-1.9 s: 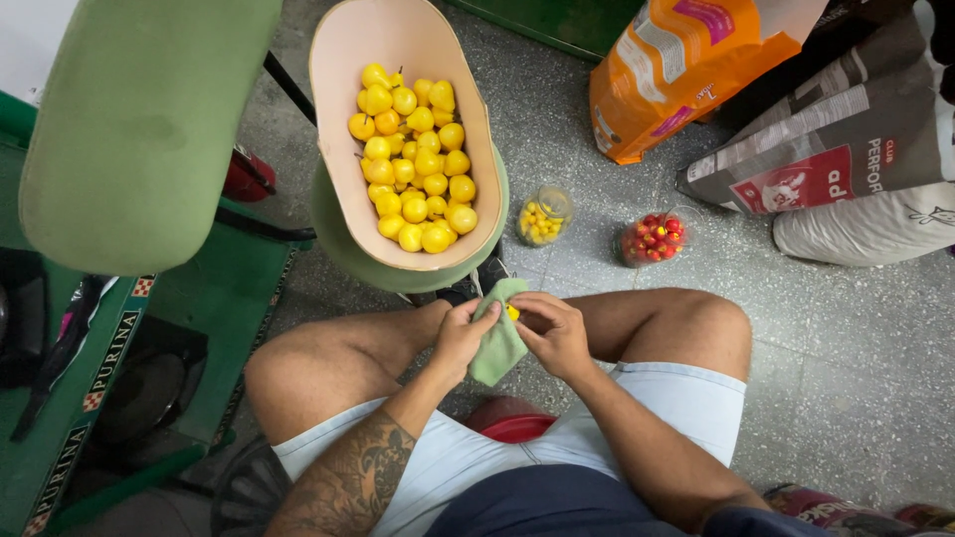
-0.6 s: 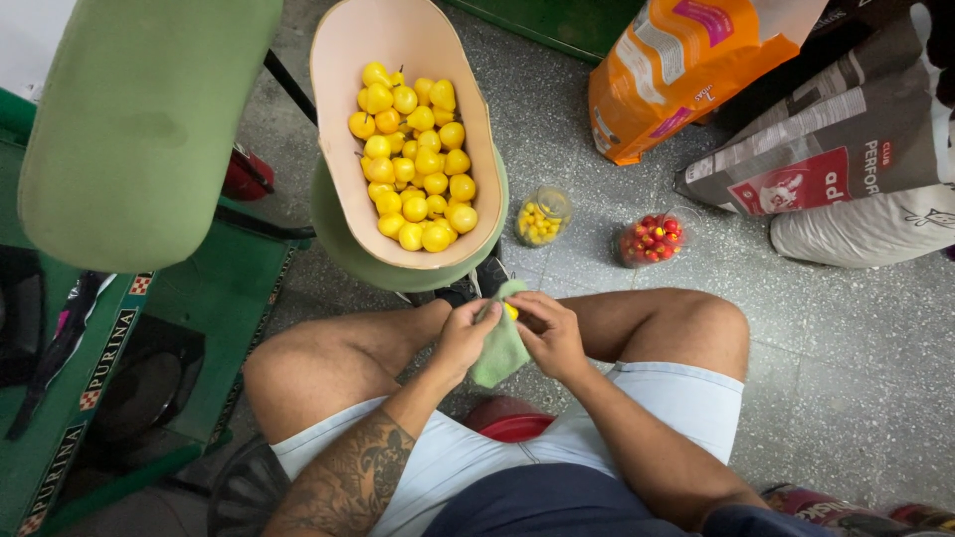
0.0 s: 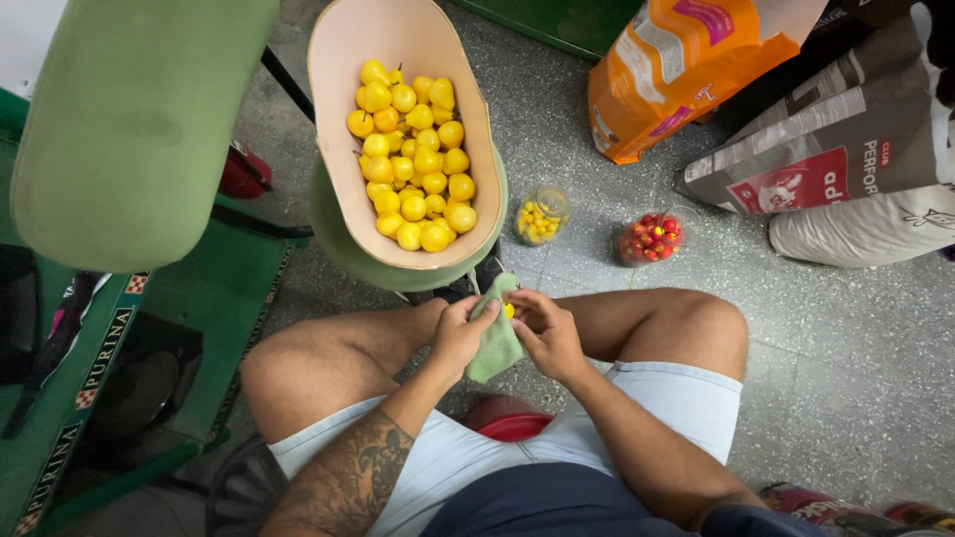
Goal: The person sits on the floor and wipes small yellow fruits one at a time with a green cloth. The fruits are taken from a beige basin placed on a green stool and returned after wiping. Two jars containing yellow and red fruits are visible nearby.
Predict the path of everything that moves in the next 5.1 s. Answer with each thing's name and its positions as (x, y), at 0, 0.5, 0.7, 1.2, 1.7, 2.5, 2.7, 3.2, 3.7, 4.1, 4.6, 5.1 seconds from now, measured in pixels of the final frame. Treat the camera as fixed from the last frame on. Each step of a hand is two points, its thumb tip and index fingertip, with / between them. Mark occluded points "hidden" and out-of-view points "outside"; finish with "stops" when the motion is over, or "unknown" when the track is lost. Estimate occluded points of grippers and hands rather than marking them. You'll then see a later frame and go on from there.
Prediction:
small yellow fruit: (509, 310) (509, 311) (530, 290) (542, 269) hidden hidden hidden hidden hidden hidden hidden hidden
small yellow fruit: hidden hidden hidden hidden hidden hidden hidden (504, 173) (505, 315) (504, 311) stops
left hand: (502, 298)/(501, 299) (500, 298)/(502, 303) (508, 304)/(507, 306) (510, 313)/(510, 315) (513, 310)/(513, 312) (496, 314)/(503, 325) (485, 315)/(497, 323) (458, 296)/(480, 298) (479, 303)/(485, 300) (492, 301)/(496, 295) (494, 295)/(498, 291) (481, 301)/(488, 300)
right hand: (511, 320)/(510, 292) (508, 323)/(505, 301) (523, 300)/(532, 280) (536, 275)/(538, 273) (533, 309)/(539, 308) (408, 172)/(401, 148) (405, 206)/(366, 172) (508, 197)/(516, 140) (493, 331)/(502, 314) (495, 319)/(506, 306) (499, 316)/(503, 292) (496, 311)/(500, 296)

